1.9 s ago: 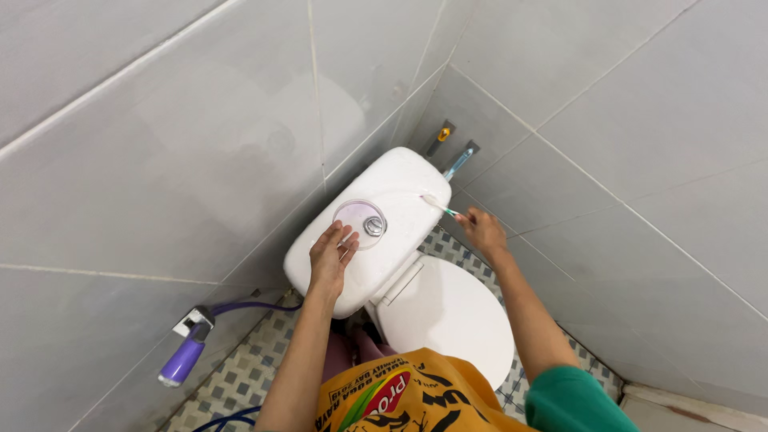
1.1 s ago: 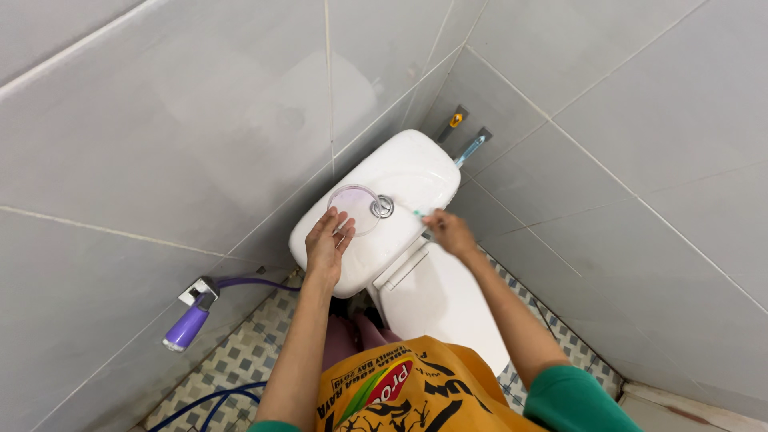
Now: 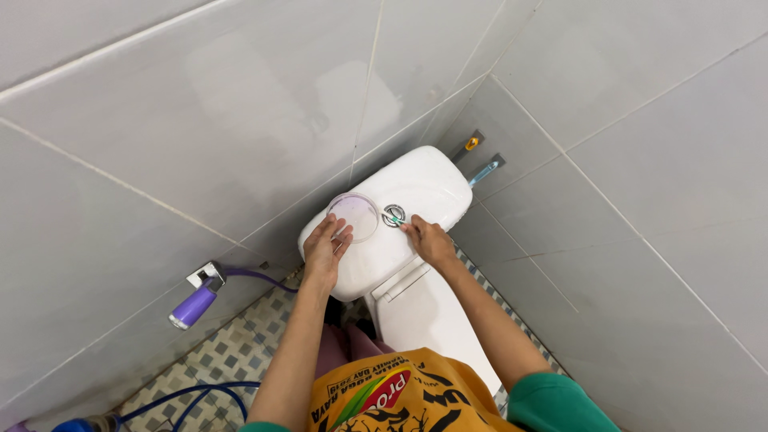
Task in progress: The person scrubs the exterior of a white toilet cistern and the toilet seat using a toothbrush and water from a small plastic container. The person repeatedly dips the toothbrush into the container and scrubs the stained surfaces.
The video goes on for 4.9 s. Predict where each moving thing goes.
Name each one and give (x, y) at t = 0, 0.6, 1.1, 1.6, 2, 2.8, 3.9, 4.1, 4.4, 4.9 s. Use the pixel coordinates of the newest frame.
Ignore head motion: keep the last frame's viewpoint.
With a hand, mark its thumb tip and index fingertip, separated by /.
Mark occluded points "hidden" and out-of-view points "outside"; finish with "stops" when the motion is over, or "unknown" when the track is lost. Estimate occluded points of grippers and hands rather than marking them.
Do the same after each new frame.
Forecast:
white and green toothbrush: (400, 223) (427, 191) (398, 189) (381, 190) (385, 180) (392, 186) (393, 241) (397, 228) (406, 241) (407, 245)
small clear plastic container: (353, 217) (343, 216) (336, 217) (329, 217) (322, 219) (325, 245) (331, 253) (330, 253) (324, 254) (319, 268)
left hand: (333, 218)/(338, 218) (323, 218)/(329, 218) (317, 219)/(322, 219) (309, 220)/(315, 218) (303, 223)/(308, 221) (304, 249)/(309, 247) (309, 259)/(314, 255) (309, 258)/(312, 254) (301, 259)/(306, 255) (294, 271)/(301, 266)
right hand: (404, 222)/(415, 230) (426, 196)/(431, 208) (403, 198)/(407, 198) (391, 195)/(394, 193) (389, 184)/(396, 186) (394, 193)/(399, 186) (400, 248)/(405, 245) (398, 236)/(404, 240) (409, 250)/(417, 251) (409, 251)/(414, 253)

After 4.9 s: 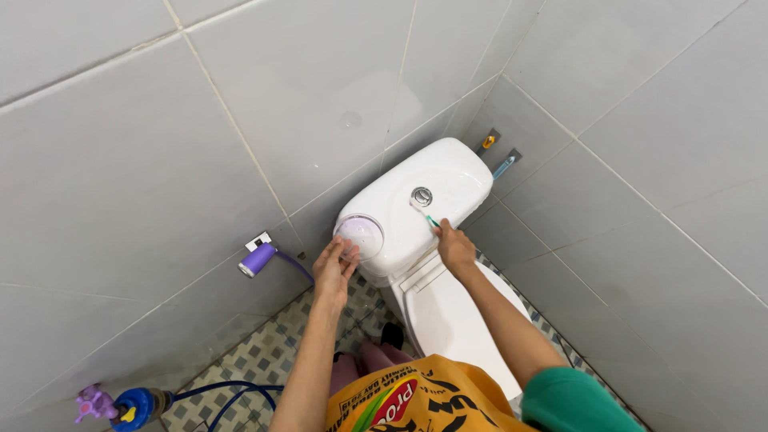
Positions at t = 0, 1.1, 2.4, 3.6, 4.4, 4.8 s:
white and green toothbrush: (433, 223) (436, 249) (443, 255) (416, 265) (404, 241) (406, 231)
small clear plastic container: (359, 239) (392, 233) (396, 234) (358, 241) stops
left hand: (338, 240)/(343, 239) (374, 232)/(377, 231) (378, 232)/(380, 234) (340, 241)/(343, 241) (339, 246)/(343, 244) (333, 242)/(337, 240)
right hand: (435, 228)/(439, 230) (442, 257)/(446, 254) (450, 263)/(451, 268) (421, 272)/(425, 280) (403, 247)/(408, 257) (406, 238)/(412, 243)

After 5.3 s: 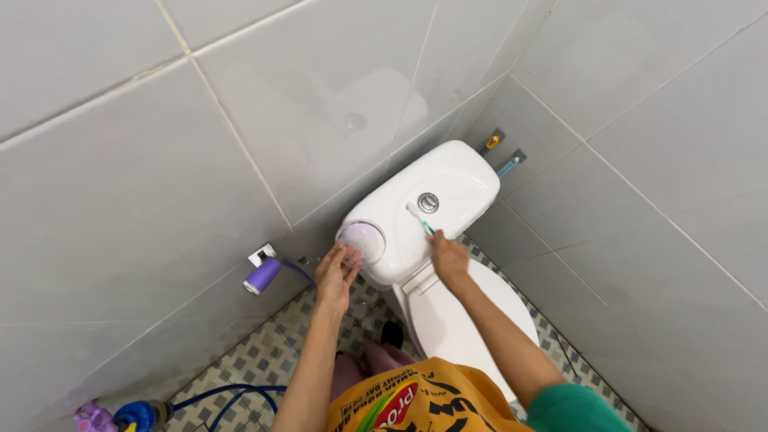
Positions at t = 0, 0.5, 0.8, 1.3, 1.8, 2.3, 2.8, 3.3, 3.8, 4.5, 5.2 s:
white and green toothbrush: (428, 229) (423, 217) (408, 231) (418, 211) (427, 225) (430, 248) (410, 243) (402, 257) (456, 294) (463, 329) (493, 356)
small clear plastic container: (360, 244) (351, 238) (342, 240) (341, 241) (337, 249) (337, 254) (338, 262) (340, 267) (377, 282) (416, 307) (451, 347)
left hand: (342, 247)/(345, 244) (332, 244)/(334, 239) (323, 247)/(326, 242) (323, 248)/(325, 243) (320, 257)/(321, 252) (319, 262)/(322, 258) (320, 269)/(323, 266) (320, 274)/(323, 269) (357, 284)/(360, 278) (398, 307)/(397, 298) (437, 356)/(433, 346)
right hand: (431, 238)/(435, 239) (421, 224)/(430, 228) (418, 243)/(422, 236) (425, 219)/(434, 218) (436, 231)/(440, 227) (441, 249)/(445, 241) (419, 244)/(425, 234) (410, 264)/(423, 257) (459, 304)/(463, 301) (469, 338)/(472, 338) (503, 362)/(503, 363)

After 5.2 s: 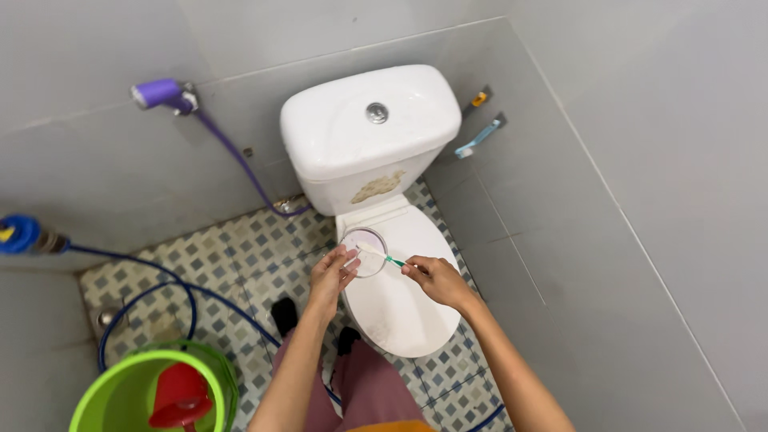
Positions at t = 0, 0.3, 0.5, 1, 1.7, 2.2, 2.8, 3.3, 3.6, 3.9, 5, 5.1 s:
white and green toothbrush: (396, 262) (386, 256) (366, 222) (319, 189) (297, 201) (302, 206) (312, 198) (310, 202) (301, 208) (296, 192) (303, 196) (302, 173)
small clear plastic container: (362, 252) (347, 249) (316, 240) (268, 226) (250, 210) (241, 212) (254, 201) stops
left hand: (342, 254)/(345, 248) (327, 252)/(331, 246) (297, 244)/(299, 238) (249, 232)/(254, 228) (231, 216)/(238, 211) (224, 218)/(231, 213) (242, 206)/(245, 201) (249, 202)/(249, 197) (248, 206)/(247, 196) stops
right hand: (402, 268)/(406, 274) (393, 261)/(394, 262) (370, 227)/(373, 228) (320, 197)/(329, 200) (294, 201)/(302, 210) (299, 207)/(308, 217) (312, 209)/(323, 216) (313, 212)/(323, 214) (304, 213)/(312, 213) (308, 206)/(306, 196) (307, 201)/(303, 193) (311, 187)/(306, 177)

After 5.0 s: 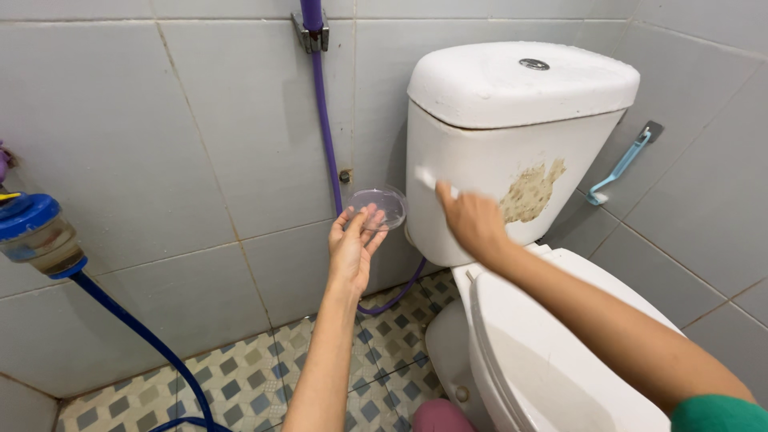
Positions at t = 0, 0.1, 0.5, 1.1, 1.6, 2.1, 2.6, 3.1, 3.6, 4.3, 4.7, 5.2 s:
white and green toothbrush: (448, 190) (452, 146) (440, 163) (445, 140) (445, 154) (464, 209) (405, 224) (421, 203) (428, 190) (419, 179) (425, 151) (423, 150)
small clear plastic container: (377, 209) (377, 208) (368, 206) (376, 226) (359, 218) (375, 222) (376, 220) (379, 216) (373, 215) (361, 217) stops
left hand: (362, 211)/(355, 207) (361, 211)/(353, 209) (353, 209)/(342, 202) (365, 230)/(341, 216) (351, 229)/(319, 217) (360, 225)/(340, 206) (363, 219)/(349, 201) (369, 216)/(353, 202) (364, 217)/(346, 202) (352, 219)/(335, 204) stops
right hand: (454, 197)/(447, 186) (464, 169)/(457, 152) (447, 178)/(440, 160) (456, 159)/(453, 152) (454, 169)/(452, 155) (470, 219)/(469, 215) (411, 225)/(413, 227) (434, 196)/(430, 183) (436, 198)/(434, 192) (425, 188)/(426, 176) (430, 164)/(434, 153) (428, 165)/(428, 148)

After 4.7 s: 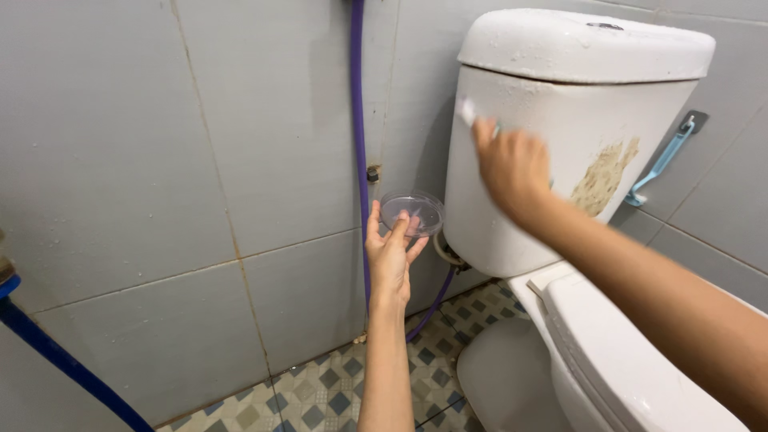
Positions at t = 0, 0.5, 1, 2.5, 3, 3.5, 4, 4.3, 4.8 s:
white and green toothbrush: (487, 127) (487, 126) (470, 161) (469, 238) (471, 236) (475, 237) (486, 210) (502, 153) (507, 201)
small clear plastic container: (410, 215) (410, 214) (413, 214) (401, 232) (405, 231) stops
left hand: (404, 216)/(375, 204) (403, 217)/(376, 204) (405, 216)/(377, 204) (394, 232)/(368, 220) (399, 229)/(373, 218) stops
right hand: (496, 142)/(497, 130) (494, 143)/(493, 123) (477, 175)/(467, 147) (466, 237)/(467, 233) (473, 234)/(471, 228) (484, 234)/(480, 228) (497, 219)/(489, 206) (518, 168)/(513, 155) (538, 221)/(514, 198)

